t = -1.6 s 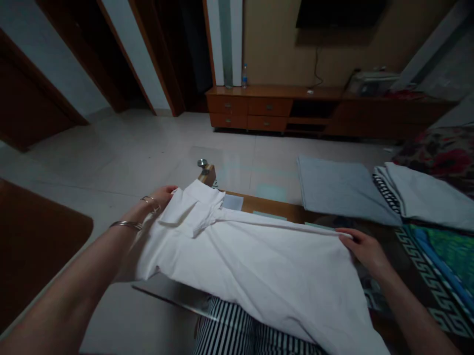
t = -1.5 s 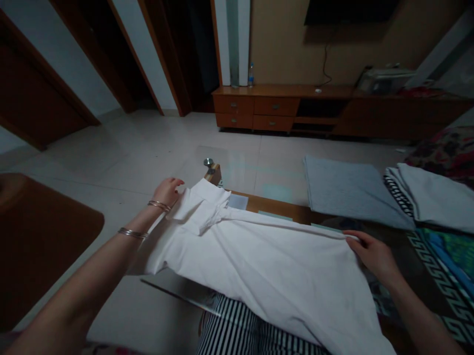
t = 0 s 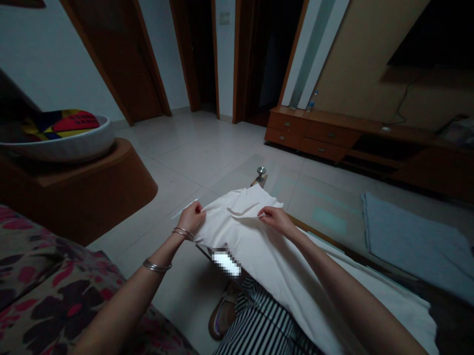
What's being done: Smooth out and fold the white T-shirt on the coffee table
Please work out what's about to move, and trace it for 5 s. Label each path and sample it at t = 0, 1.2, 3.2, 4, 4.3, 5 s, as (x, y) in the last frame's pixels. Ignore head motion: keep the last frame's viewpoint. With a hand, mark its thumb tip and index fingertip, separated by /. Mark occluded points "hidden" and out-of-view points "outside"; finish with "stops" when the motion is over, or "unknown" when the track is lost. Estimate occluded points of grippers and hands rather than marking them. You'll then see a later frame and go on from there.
white T-shirt: (285, 264) (284, 261) (302, 296) (307, 308) (318, 312) (315, 309)
left hand: (203, 212)/(201, 212) (197, 219)/(195, 217) (225, 232)/(234, 224) unknown
right hand: (263, 218)/(259, 218) (278, 200)/(278, 191) outside (451, 342)/(441, 336) (458, 337)/(441, 328) (442, 329)/(439, 329)

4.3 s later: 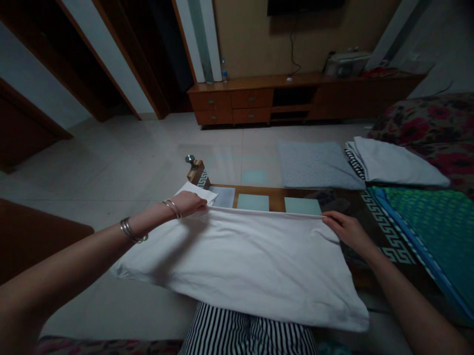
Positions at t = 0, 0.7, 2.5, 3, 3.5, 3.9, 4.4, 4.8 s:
white T-shirt: (244, 260) (245, 259) (254, 290) outside hidden (271, 285) (280, 237) (279, 235)
left hand: (204, 208)/(200, 211) (205, 209)/(203, 210) (124, 219)/(129, 206) unknown

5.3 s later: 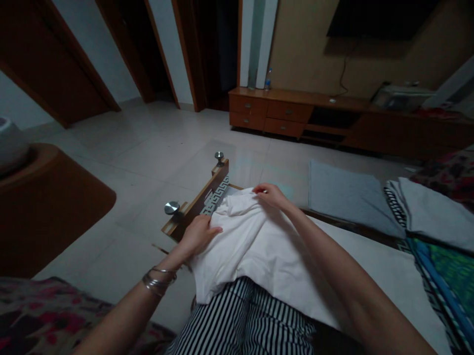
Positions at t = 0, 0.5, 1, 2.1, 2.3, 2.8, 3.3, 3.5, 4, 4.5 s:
white T-shirt: (289, 264) (283, 257) (276, 255) (269, 258) (268, 258) (269, 256) (264, 251) (259, 243) (260, 238) (265, 239)
left hand: (218, 228)/(211, 228) (221, 235)/(221, 238) (231, 242)/(229, 245) (226, 240)/(228, 246) (226, 240)/(227, 246) (225, 242)/(227, 246) (210, 232)/(214, 231) (199, 207)/(200, 203) (192, 199)/(194, 197) (219, 203)/(223, 201)
right hand: (259, 194)/(253, 193) (246, 198)/(246, 198) (236, 194)/(231, 195) (235, 181)/(241, 182) (234, 183)/(235, 178) (224, 193)/(219, 191) (232, 177)/(235, 178) (238, 167)/(242, 167) (259, 180)/(261, 181) (260, 182)/(262, 184)

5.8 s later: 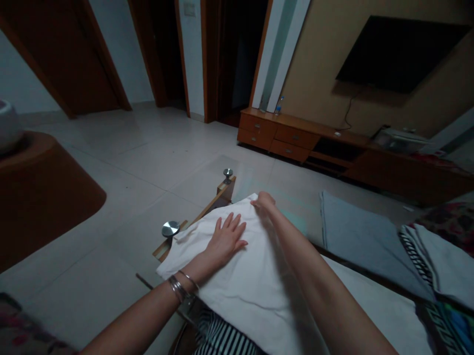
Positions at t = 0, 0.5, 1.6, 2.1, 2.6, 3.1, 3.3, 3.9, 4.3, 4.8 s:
white T-shirt: (267, 281) (265, 273) (291, 299) (279, 285) (299, 314) (306, 344) (301, 329) stops
left hand: (246, 241)/(246, 225) (215, 230)/(214, 215) (182, 232)/(173, 233) unknown
right hand: (251, 199)/(257, 198) (254, 200)/(257, 191) outside/(345, 345) outside outside outside (327, 334)/(333, 308) outside (408, 304)/(414, 306) (352, 295)/(360, 279)

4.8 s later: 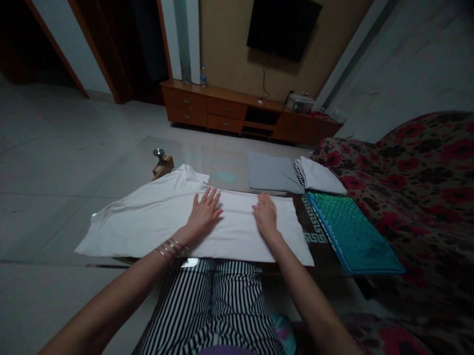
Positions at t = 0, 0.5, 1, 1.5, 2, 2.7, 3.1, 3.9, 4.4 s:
white T-shirt: (211, 227) (211, 227) (212, 227) (220, 235) (222, 233) (208, 237) (201, 242) (205, 230) (205, 229)
left hand: (219, 211)/(218, 196) (224, 241)/(230, 225) (184, 263)/(186, 260) (163, 277)/(166, 277) (149, 229)/(145, 215) (125, 226)/(132, 221) (128, 227)/(133, 221) (126, 227)/(128, 220) (123, 226)/(124, 220)
right hand: (256, 208)/(260, 198) (296, 214)/(297, 209) (306, 260)/(311, 262) (315, 269)/(319, 264) (263, 235)/(262, 226) (184, 175)/(185, 170) (184, 200)/(178, 199) (178, 167)/(179, 169) (183, 170)/(180, 168)

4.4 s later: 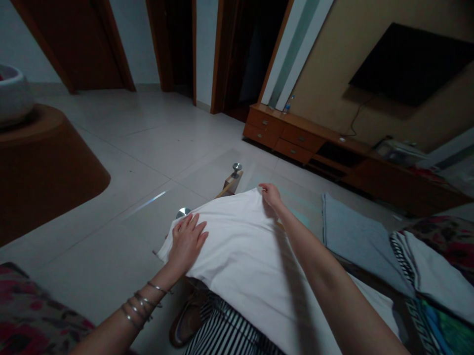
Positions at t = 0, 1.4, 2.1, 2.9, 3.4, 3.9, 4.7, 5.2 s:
white T-shirt: (270, 271) (273, 276) (273, 273) (280, 277) (284, 284) (277, 286) (265, 277) (264, 276)
left hand: (207, 232)/(207, 224) (203, 231)/(205, 225) (203, 232)/(205, 226) (183, 239)/(169, 230) (184, 228)/(175, 226) (175, 240)/(167, 234) (198, 215)/(198, 212) (198, 220)/(203, 222)
right hand: (263, 190)/(259, 187) (272, 192)/(272, 196) (272, 209)/(274, 207) outside outside unknown

